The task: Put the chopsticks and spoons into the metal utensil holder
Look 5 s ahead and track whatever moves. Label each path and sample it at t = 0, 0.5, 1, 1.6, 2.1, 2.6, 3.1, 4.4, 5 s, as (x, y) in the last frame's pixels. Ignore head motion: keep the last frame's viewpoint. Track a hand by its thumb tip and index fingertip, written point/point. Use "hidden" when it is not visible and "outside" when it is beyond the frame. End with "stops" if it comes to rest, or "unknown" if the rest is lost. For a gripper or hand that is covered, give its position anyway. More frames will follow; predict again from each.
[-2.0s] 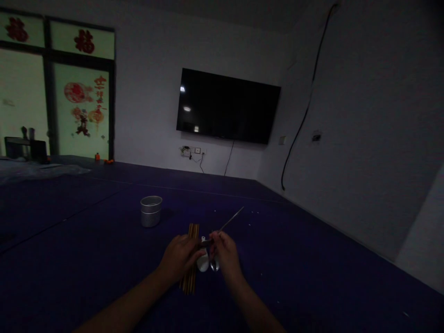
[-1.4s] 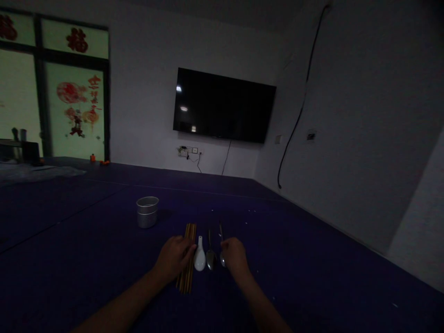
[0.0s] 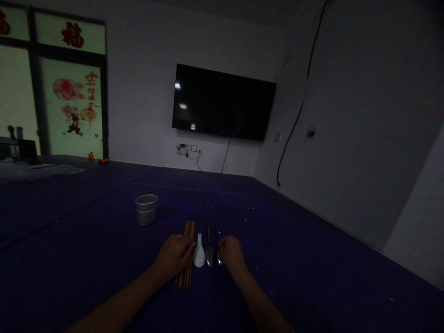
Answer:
metal utensil holder: (146, 209) (146, 209) (146, 209) (144, 208) (191, 219) (231, 219) (240, 225) (239, 229) (239, 229)
left hand: (193, 243)/(193, 250) (193, 244)/(192, 252) (178, 226)/(180, 218) (148, 215)/(149, 209) (179, 233)/(185, 228) (193, 242)/(196, 235) (186, 237)/(181, 247) (184, 239)/(181, 249) (184, 241)/(182, 250)
right hand: (222, 245)/(217, 246) (222, 244)/(217, 245) (221, 240)/(217, 243) (219, 236)/(213, 236) (204, 240)/(213, 213) (221, 227)/(240, 214) (230, 230)/(247, 224) (198, 246)/(203, 257) (197, 248)/(203, 259)

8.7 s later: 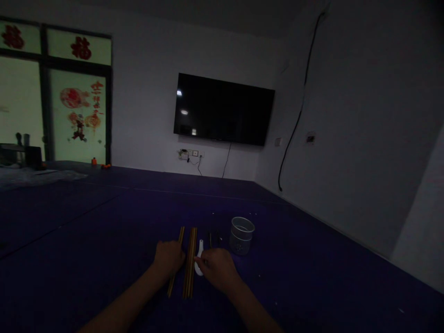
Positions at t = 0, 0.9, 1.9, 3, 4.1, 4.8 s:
bunch of wooden chopsticks: (177, 261) (177, 259) (222, 236) (263, 222) (258, 225) (258, 225)
left hand: (181, 252)/(177, 256) (183, 250)/(178, 255) (192, 244)/(190, 255) stops
right hand: (196, 258)/(202, 269) (197, 257)/(201, 267) (225, 228)/(219, 235) (259, 221)/(255, 233) (259, 220)/(254, 229) (262, 220)/(255, 228)

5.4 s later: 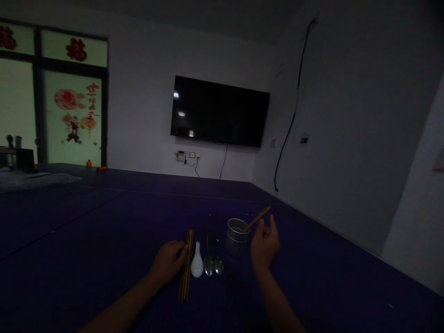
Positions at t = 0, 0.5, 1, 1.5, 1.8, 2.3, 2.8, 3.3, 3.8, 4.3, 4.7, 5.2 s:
bunch of wooden chopsticks: (185, 265) (185, 265) (185, 265) (183, 266) (181, 265) (178, 266) (178, 265) (177, 264) (176, 263) (176, 264) (175, 264) (183, 255)
left hand: (187, 246)/(186, 258) (186, 252)/(181, 262) (187, 255)/(180, 264) (185, 257)/(180, 266) (184, 256)/(178, 266) (182, 253)/(176, 262) (183, 254)/(177, 261) (180, 254)/(176, 260) (179, 254)/(176, 259) (179, 255)/(176, 259) (178, 255)/(176, 260) (190, 242)/(190, 253)
right hand: (261, 221)/(272, 217) (198, 252)/(199, 260) (195, 260)/(197, 268) (193, 261)/(193, 268) (194, 260)/(193, 268) (194, 261)/(194, 269) (194, 261)/(194, 269) (193, 261)/(194, 269) (193, 261)/(194, 270) (194, 261)/(195, 271) (193, 262)/(195, 270) (195, 247)/(195, 261)

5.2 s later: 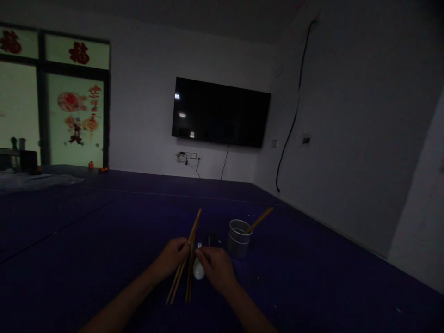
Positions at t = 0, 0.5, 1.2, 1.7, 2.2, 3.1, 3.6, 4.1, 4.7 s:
bunch of wooden chopsticks: (185, 256) (196, 266) (267, 218) (257, 223) (255, 224) stops
left hand: (191, 243)/(192, 255) (204, 252)/(204, 269) (191, 241)/(187, 261) (191, 244)/(188, 263) (191, 245)/(187, 264) (189, 259)/(197, 259) (188, 259)/(196, 259) (189, 256)/(194, 261) (190, 259)/(194, 257)
right hand: (196, 249)/(197, 263) (202, 241)/(202, 256) (262, 219)/(258, 226) (252, 223)/(251, 233) (251, 222)/(256, 230) (194, 262)/(199, 268) stops

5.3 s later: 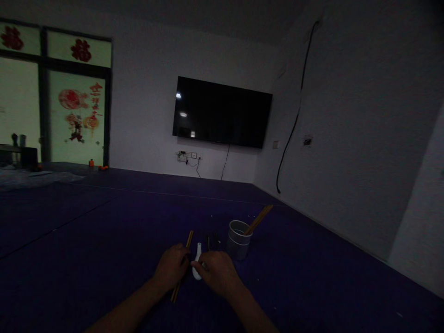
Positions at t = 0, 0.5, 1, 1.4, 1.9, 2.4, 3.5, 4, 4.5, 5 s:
bunch of wooden chopsticks: (182, 265) (180, 267) (179, 267) (178, 266) (177, 266) (177, 263) (254, 234) (267, 224) (249, 224) (248, 223)
left hand: (185, 259)/(191, 258) (186, 256)/(182, 260) (184, 255)/(179, 263) (182, 254)/(179, 262) (182, 258)/(178, 262) (181, 254)/(178, 263) (177, 228)/(179, 249) (171, 228)/(177, 250) (178, 231)/(182, 252) (181, 233)/(184, 252)
right hand: (193, 263)/(199, 271) (193, 262)/(199, 271) (193, 263)/(200, 271) (193, 264)/(199, 272) (193, 264)/(198, 270) (193, 263)/(197, 270) (250, 230)/(240, 229) (265, 219)/(260, 224) (253, 224)/(252, 230) (254, 223)/(251, 232)

